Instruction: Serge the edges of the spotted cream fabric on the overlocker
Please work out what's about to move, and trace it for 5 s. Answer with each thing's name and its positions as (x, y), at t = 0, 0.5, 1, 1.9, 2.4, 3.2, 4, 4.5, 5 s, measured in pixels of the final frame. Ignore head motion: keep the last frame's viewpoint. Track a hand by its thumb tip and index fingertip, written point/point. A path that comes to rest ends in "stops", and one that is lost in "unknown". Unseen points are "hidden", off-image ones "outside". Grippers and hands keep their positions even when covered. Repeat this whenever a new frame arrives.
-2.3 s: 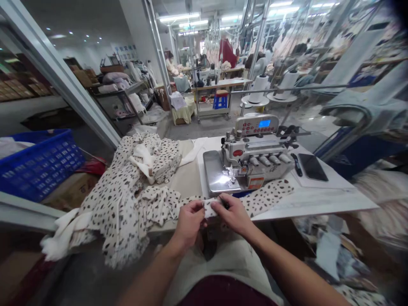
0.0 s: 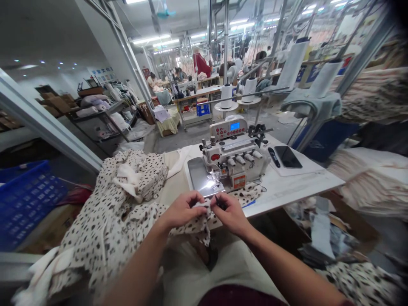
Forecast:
spotted cream fabric strip: (204, 221) (201, 221) (202, 221) (204, 217) (211, 206) (217, 188) (225, 200) (224, 200) (223, 195)
black thread snips: (219, 202) (216, 203) (217, 206) (219, 204) (226, 198) (230, 194) (226, 189) hidden hidden
left hand: (206, 210)/(203, 206) (205, 202)/(202, 201) (204, 204)/(200, 205) (207, 198)/(205, 190) (214, 190)/(213, 186) (218, 201)/(224, 189) (218, 198)/(223, 192) (219, 199)/(223, 193) (221, 201)/(221, 188)
right hand: (212, 206)/(212, 206) (206, 208)/(211, 210) (207, 207)/(211, 212) (210, 204)/(212, 211) (219, 194)/(217, 202) (221, 190)/(224, 203) (228, 187)/(234, 195) (228, 187)/(233, 194) (226, 183)/(232, 190)

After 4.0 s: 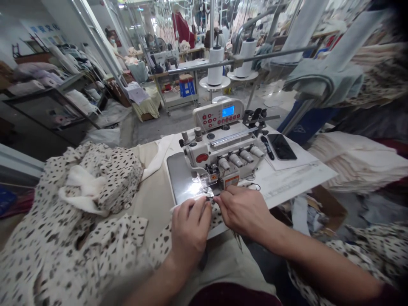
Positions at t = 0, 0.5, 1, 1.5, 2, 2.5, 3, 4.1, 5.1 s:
spotted cream fabric strip: (215, 215) (214, 215) (212, 207) (215, 207) (212, 216) (189, 223) (214, 207) (216, 242) (204, 228)
black thread snips: (215, 198) hidden hidden hidden (233, 216) (201, 217) (236, 208) (241, 206) (244, 276)
left hand: (206, 213)/(212, 204) (206, 214)/(212, 205) (210, 215)/(209, 199) (209, 212)/(204, 192) (194, 194)/(195, 190) (178, 203)/(172, 193) (224, 224)/(228, 220) (217, 228)/(216, 220) (182, 167)/(180, 158)
right hand: (218, 197)/(225, 205) (218, 196)/(224, 204) (216, 190)/(223, 197) (224, 196)/(228, 205) (239, 220)/(239, 228) (205, 221)/(206, 229) (224, 209)/(220, 202) (227, 210)/(231, 213) (234, 273)/(237, 276)

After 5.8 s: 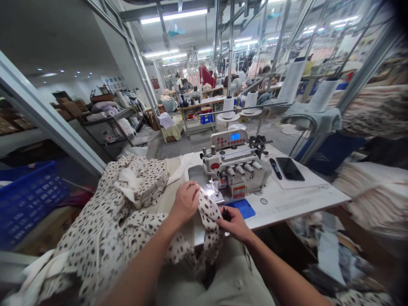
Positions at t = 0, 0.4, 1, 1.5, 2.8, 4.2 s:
spotted cream fabric strip: (210, 221) (210, 219) (209, 219) (211, 232) (220, 229) (224, 229)
left hand: (196, 195)/(202, 190) (190, 180)/(197, 180) (198, 203)/(205, 199) (212, 212)/(219, 204) (220, 212)/(223, 205) (221, 213)/(224, 205)
right hand: (216, 220)/(220, 220) (216, 219)/(220, 219) (211, 217)/(213, 219) (213, 217)/(214, 218) (222, 207)/(217, 211) (222, 206)/(217, 210)

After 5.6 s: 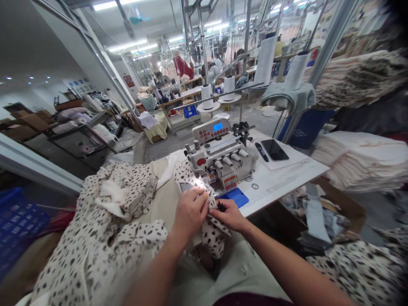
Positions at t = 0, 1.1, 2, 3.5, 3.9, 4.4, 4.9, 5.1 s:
spotted cream fabric strip: (214, 228) (204, 231) (203, 230) (204, 228) (220, 240) (214, 227) (215, 223) (216, 222)
left hand: (207, 201)/(210, 196) (205, 201)/(209, 194) (209, 202)/(212, 197) (178, 236)/(177, 225) (220, 280)/(225, 277) (203, 226)/(208, 219) (209, 203)/(213, 195) (211, 206)/(216, 198)

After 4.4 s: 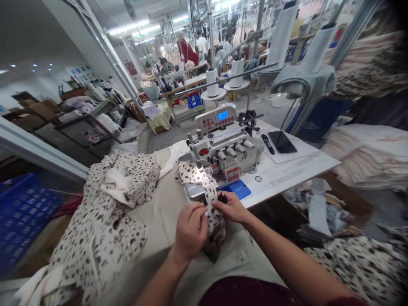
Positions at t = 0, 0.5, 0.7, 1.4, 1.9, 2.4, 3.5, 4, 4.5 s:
spotted cream fabric strip: (214, 217) (215, 213) (216, 212) (208, 197) (206, 200) (204, 198) (201, 181) (206, 188) (207, 190)
left hand: (203, 216)/(209, 209) (210, 194)/(214, 186) (212, 197)/(217, 189) (206, 213)/(196, 204) (210, 213)/(203, 207) (204, 207)/(187, 197) (215, 202)/(219, 193) (208, 205)/(202, 198) (222, 214)/(216, 206)
right hand: (213, 202)/(211, 203) (215, 197)/(213, 199) (216, 196)/(213, 198) (215, 206)/(212, 206) (217, 203)/(215, 202) (215, 198)/(215, 201) (217, 194)/(213, 196) (215, 199)/(213, 200) (218, 198)/(215, 199)

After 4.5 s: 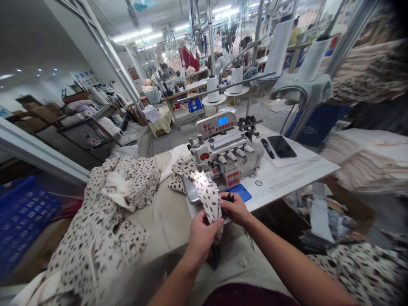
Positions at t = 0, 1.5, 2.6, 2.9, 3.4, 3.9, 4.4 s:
spotted cream fabric strip: (208, 195) (201, 183) (188, 171) (186, 170) (181, 169) (174, 173) (181, 195)
black thread snips: (229, 198) (227, 200) (228, 198) (229, 198) (233, 196) (229, 197) (216, 211)
left hand: (223, 219)/(217, 210) (213, 209)/(217, 199) (214, 203)/(219, 196) (212, 201)/(216, 193) (206, 190)/(203, 180) (192, 189)/(192, 183) (201, 228)/(198, 236)
right hand: (219, 202)/(216, 203) (216, 202)/(214, 202) (217, 198)/(215, 202) (217, 196)/(217, 203) (220, 195)/(218, 199) (222, 195)/(221, 191) (219, 213)/(210, 212)

